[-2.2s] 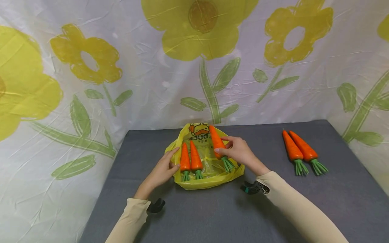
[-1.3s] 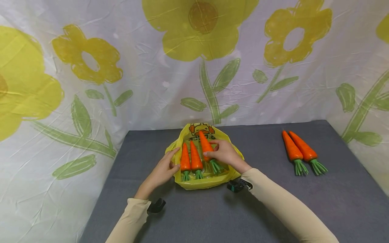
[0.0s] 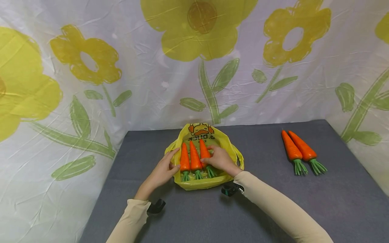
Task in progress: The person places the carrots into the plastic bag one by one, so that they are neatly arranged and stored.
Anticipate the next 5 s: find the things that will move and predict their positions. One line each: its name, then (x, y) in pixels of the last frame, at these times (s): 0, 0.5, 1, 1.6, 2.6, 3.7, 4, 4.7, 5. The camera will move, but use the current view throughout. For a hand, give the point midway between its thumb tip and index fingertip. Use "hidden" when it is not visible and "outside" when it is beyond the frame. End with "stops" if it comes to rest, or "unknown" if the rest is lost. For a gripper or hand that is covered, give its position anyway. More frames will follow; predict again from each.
right hand: (201, 153) (200, 155) (200, 155) (199, 156) (203, 154) (241, 144) (257, 143) (288, 139) (290, 142)

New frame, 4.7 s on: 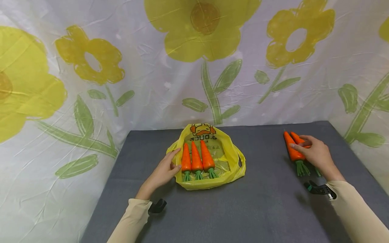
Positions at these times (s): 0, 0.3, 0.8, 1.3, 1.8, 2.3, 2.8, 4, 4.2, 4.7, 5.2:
orange toy carrot: (294, 151) (294, 151) (292, 150) (290, 150) (287, 150) (287, 150) (286, 150) (280, 147) (276, 146) (264, 143) (245, 139)
right hand: (290, 140) (292, 143) (292, 146) (287, 147) (284, 149) (283, 149) (283, 149) (276, 145) (272, 144) (260, 141) (242, 137)

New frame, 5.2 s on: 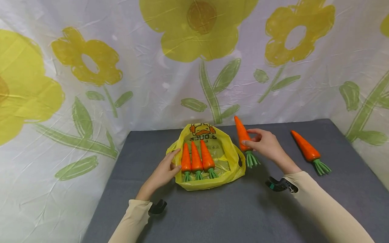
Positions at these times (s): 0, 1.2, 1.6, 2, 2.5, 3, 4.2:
orange toy carrot: (244, 139) (215, 146) (215, 149) (216, 152) (216, 155) stops
right hand: (241, 137) (211, 144) (212, 147) (213, 151) (213, 153) (212, 156) (213, 157)

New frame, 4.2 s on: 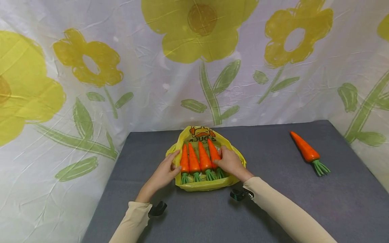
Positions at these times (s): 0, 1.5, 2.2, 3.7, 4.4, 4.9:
right hand: (213, 158) (212, 160) (220, 151) (298, 139) (308, 147) (304, 149)

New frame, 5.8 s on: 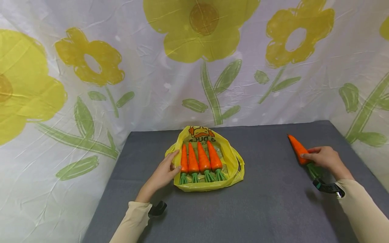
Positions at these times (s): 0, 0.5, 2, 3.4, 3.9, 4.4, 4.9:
orange toy carrot: (302, 155) (300, 155) (253, 149) (215, 151) (217, 152) (221, 152) (222, 153)
right hand: (301, 153) (298, 153) (250, 147) (212, 149) (213, 149) (217, 150) (219, 152)

